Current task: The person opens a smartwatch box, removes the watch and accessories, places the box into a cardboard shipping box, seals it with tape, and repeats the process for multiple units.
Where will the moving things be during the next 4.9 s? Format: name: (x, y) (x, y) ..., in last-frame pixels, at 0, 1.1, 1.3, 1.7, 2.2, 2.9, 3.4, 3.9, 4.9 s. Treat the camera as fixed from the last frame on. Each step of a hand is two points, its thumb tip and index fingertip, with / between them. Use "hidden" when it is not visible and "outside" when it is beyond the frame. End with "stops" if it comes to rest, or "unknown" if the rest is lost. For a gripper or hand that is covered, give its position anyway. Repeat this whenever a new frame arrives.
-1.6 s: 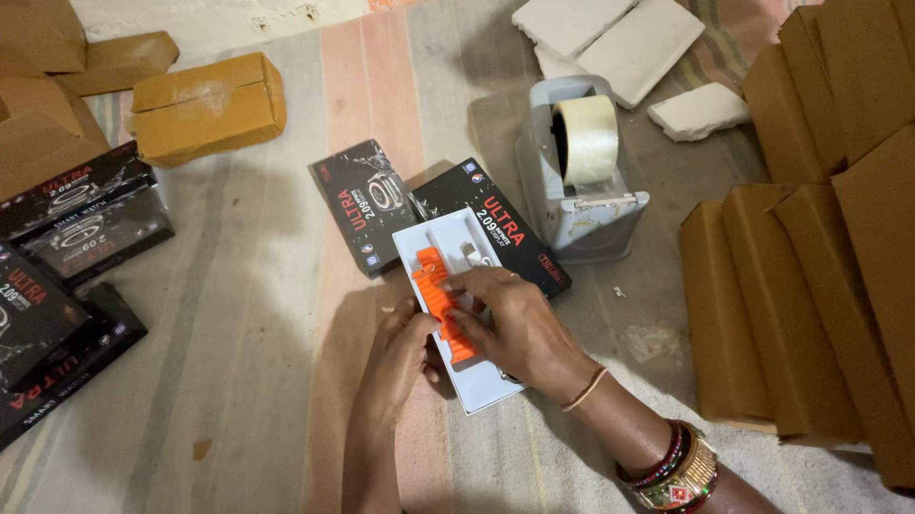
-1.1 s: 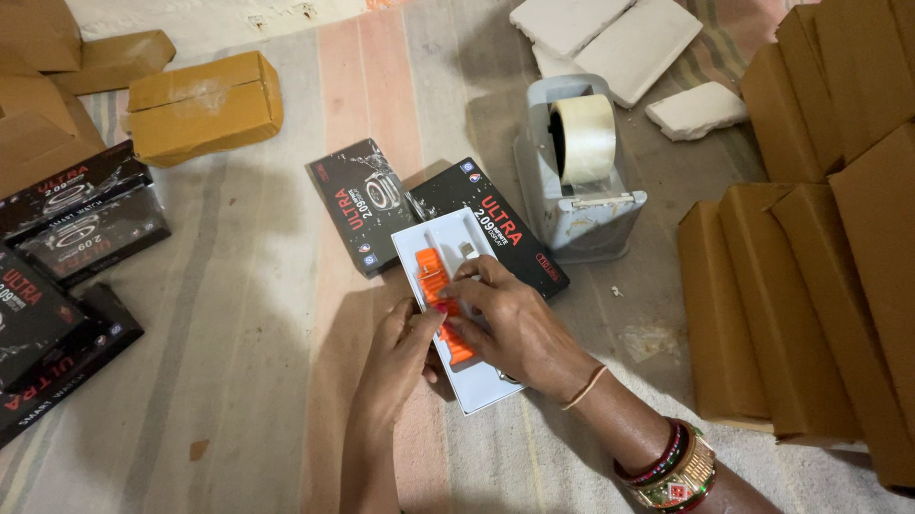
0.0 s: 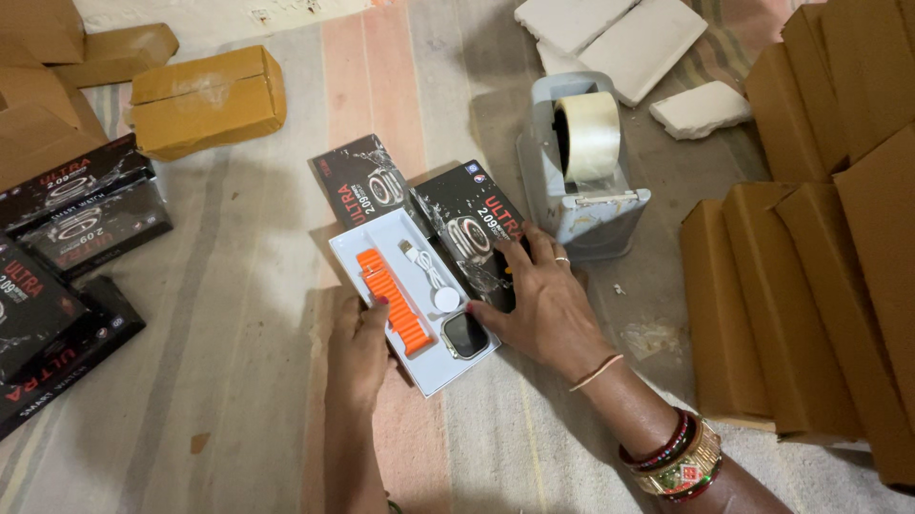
black ULTRA smartwatch box (lid): (476, 231) (406, 287) (404, 290) (410, 291) (412, 294) (399, 308) (408, 312) (418, 329) (413, 281)
white smartwatch box tray: (415, 301) (389, 321) (386, 321) (396, 330) hidden hidden hidden hidden hidden
left hand: (379, 303)/(386, 301) (362, 299)/(389, 304) (354, 287)/(391, 300) (361, 294)/(385, 296) (366, 292)/(387, 292) (347, 279)/(340, 278) (372, 283)/(365, 272) (372, 277)/(371, 269) (389, 276)/(385, 274)
right hand: (474, 311)/(505, 236) (434, 390)/(435, 274) (433, 391)/(427, 278) (453, 391)/(442, 271) (448, 411)/(445, 286) (462, 407)/(429, 293) (446, 415)/(431, 270) (444, 341)/(463, 329) (456, 319)/(451, 239)

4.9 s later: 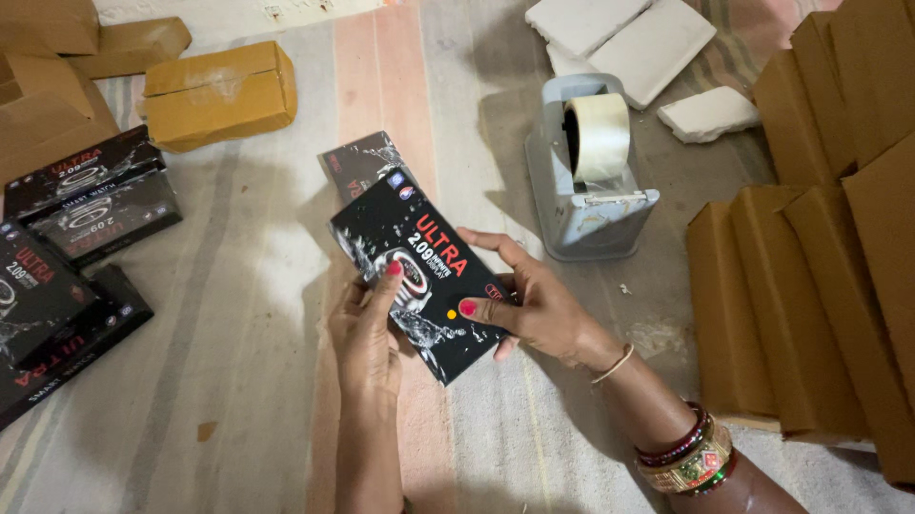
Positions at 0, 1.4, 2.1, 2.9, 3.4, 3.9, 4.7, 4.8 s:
black ULTRA smartwatch box (lid): (422, 274) (435, 272) (452, 271) (448, 279) (547, 135) (571, 150) (484, 111) (428, 152)
brown cardboard shipping box: (49, 114) (49, 114) (49, 114) (73, 86) (359, 242) (397, 286) (502, 326) (499, 325)
left hand: (398, 269)/(393, 267) (411, 259)/(411, 249) (367, 215)/(339, 244) (45, 114)/(53, 113) (365, 344)/(380, 306) (352, 223)/(330, 217) (392, 274)/(413, 235) (402, 272)/(411, 256)
right hand: (464, 311)/(460, 233) (483, 274)/(473, 255) (491, 273)/(489, 246) (492, 279)/(488, 251) (598, 204)/(625, 177) (622, 199)/(645, 176) (562, 228)/(610, 169) (538, 239)/(570, 183)

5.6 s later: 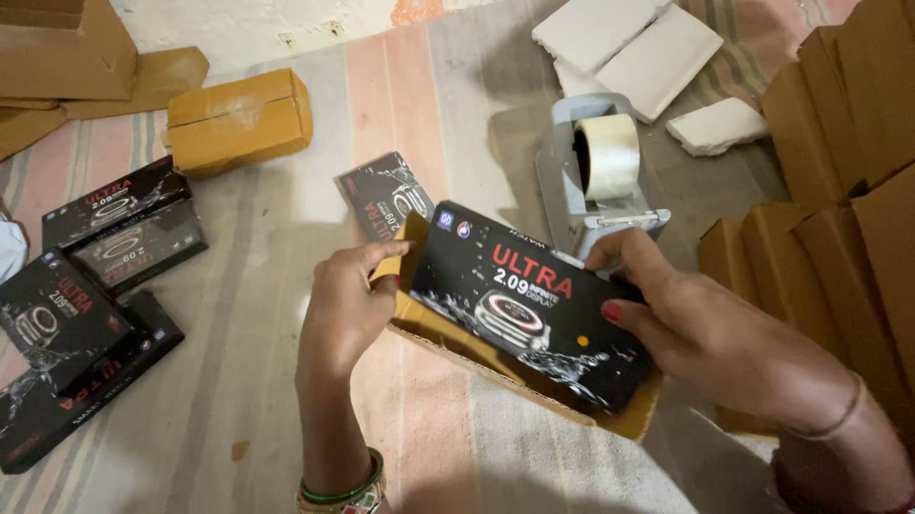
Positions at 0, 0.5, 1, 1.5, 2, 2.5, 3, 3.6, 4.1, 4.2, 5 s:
black ULTRA smartwatch box (lid): (529, 304) (500, 313) (496, 317) (493, 320) (488, 319) (489, 323) (485, 322) (493, 326) (515, 336) (515, 336) (499, 326)
brown cardboard shipping box: (518, 336) (498, 325) (496, 327) (494, 327) (492, 328) (497, 326) (493, 328) (499, 328) (504, 325) (505, 325) (493, 323)
left hand: (387, 277)/(404, 241) (382, 273)/(401, 247) (392, 273)/(413, 254) (392, 275)/(419, 251) (392, 275)/(419, 256) (393, 275)/(419, 257) (393, 276)/(417, 261) (432, 274)/(448, 252) (482, 303)/(494, 300) (484, 303)/(496, 300) (451, 284)/(449, 273)
right hand: (602, 306)/(602, 283) (567, 310)/(556, 285) (559, 320)/(555, 298) (570, 310)/(538, 289) (560, 317)/(523, 296) (576, 317)/(530, 279) (577, 313)/(550, 293) (551, 372)/(495, 330) (552, 361)/(512, 343) (551, 359)/(510, 338) (566, 245)/(539, 241)

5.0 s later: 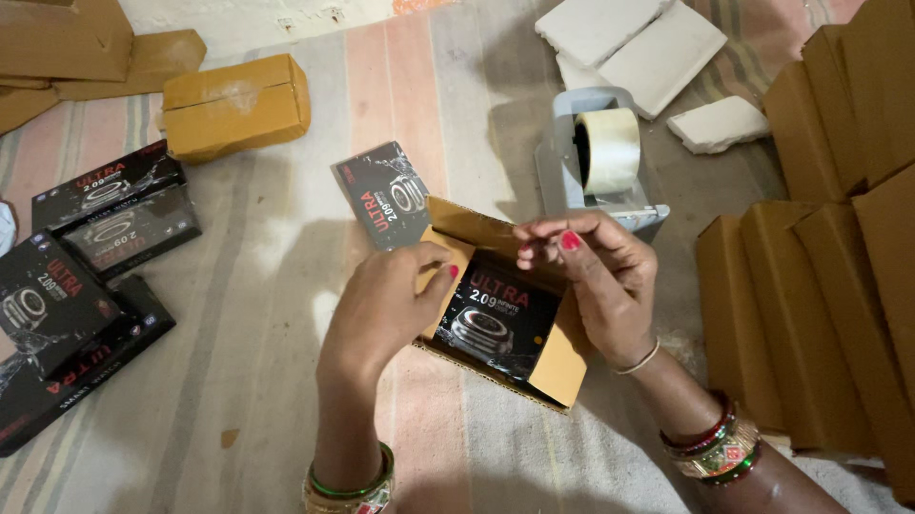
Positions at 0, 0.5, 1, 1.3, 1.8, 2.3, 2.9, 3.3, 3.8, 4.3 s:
black ULTRA smartwatch box (lid): (496, 317) (496, 317) (479, 282) (473, 282) (472, 276) hidden hidden hidden hidden hidden
brown cardboard shipping box: (493, 311) (493, 311) (479, 286) (470, 287) (463, 298) (454, 298) (456, 301) (466, 299) stops
left hand: (451, 274)/(449, 263) (410, 349)/(417, 302) (413, 322)/(411, 285) (413, 326)/(403, 264) (412, 299)/(373, 279) (412, 305)/(389, 221) (444, 295)/(442, 282) (446, 292)/(438, 286) (442, 280)/(443, 273) (452, 281)/(402, 224)
right hand: (569, 235)/(542, 231) (569, 286)/(589, 249) (549, 242)/(547, 209) (544, 233)/(558, 200) (528, 347)/(540, 233) (527, 392)/(508, 260) (495, 307)/(499, 250) (483, 326)/(504, 246) (480, 322)/(494, 253) (479, 327)/(487, 248)

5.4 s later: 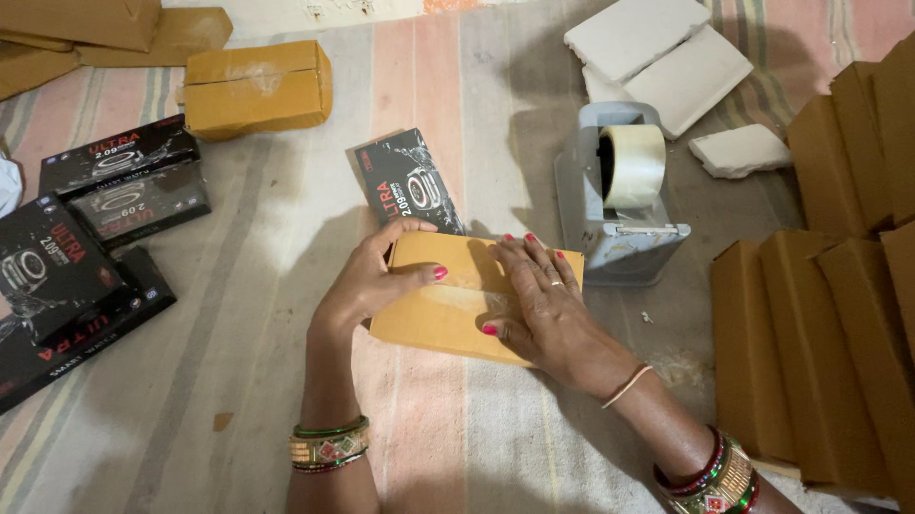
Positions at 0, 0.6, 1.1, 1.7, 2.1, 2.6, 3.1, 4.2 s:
brown cardboard shipping box: (476, 297) (479, 300) (479, 298) (464, 319) (465, 328) (492, 328) (486, 344) (503, 328)
left hand: (449, 273)/(437, 234) (475, 288)/(427, 244) (463, 259)/(430, 239) (451, 262)/(395, 264) (430, 318)/(413, 283) (434, 326)/(421, 284) (451, 338)/(422, 296) (501, 324)/(475, 270)
right hand: (490, 329)/(501, 246) (497, 333)/(485, 263) (483, 325)/(460, 274) (465, 396)/(439, 296) (487, 412)/(453, 307) (463, 422)/(463, 316) (534, 393)/(584, 283) (523, 394)/(551, 288)

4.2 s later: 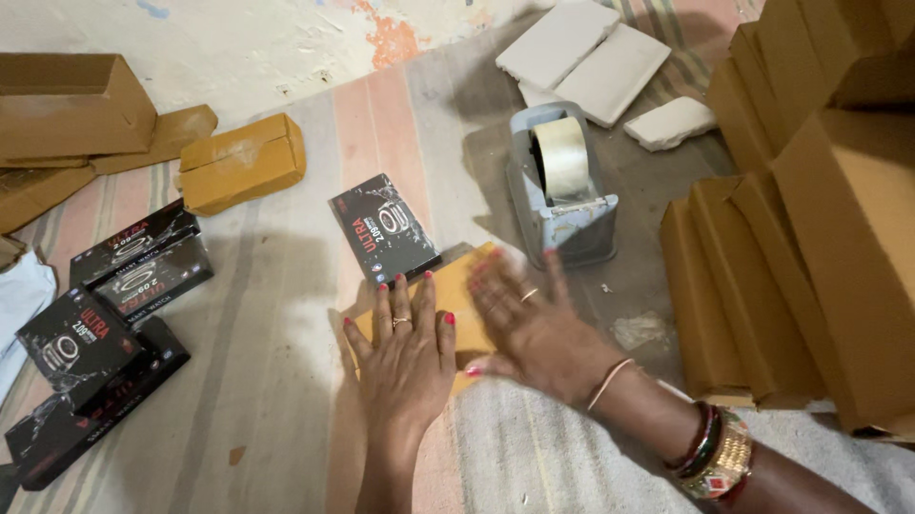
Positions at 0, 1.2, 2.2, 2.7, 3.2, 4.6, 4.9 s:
brown cardboard shipping box: (443, 321) (435, 334) (437, 341) (438, 333) stops
strip of clear tape: hidden hidden (560, 208) (568, 203) (567, 215) (563, 228) (567, 229)
left hand: (444, 319)/(419, 279) (413, 319)/(386, 289) (399, 328)/(378, 297) (403, 325)/(378, 293) stops
right hand: (465, 373)/(468, 277) (516, 263)/(507, 248) (577, 194)/(582, 203) (602, 205)/(603, 187) (592, 221)/(596, 202) (579, 228)/(588, 231) (579, 234)/(590, 238)

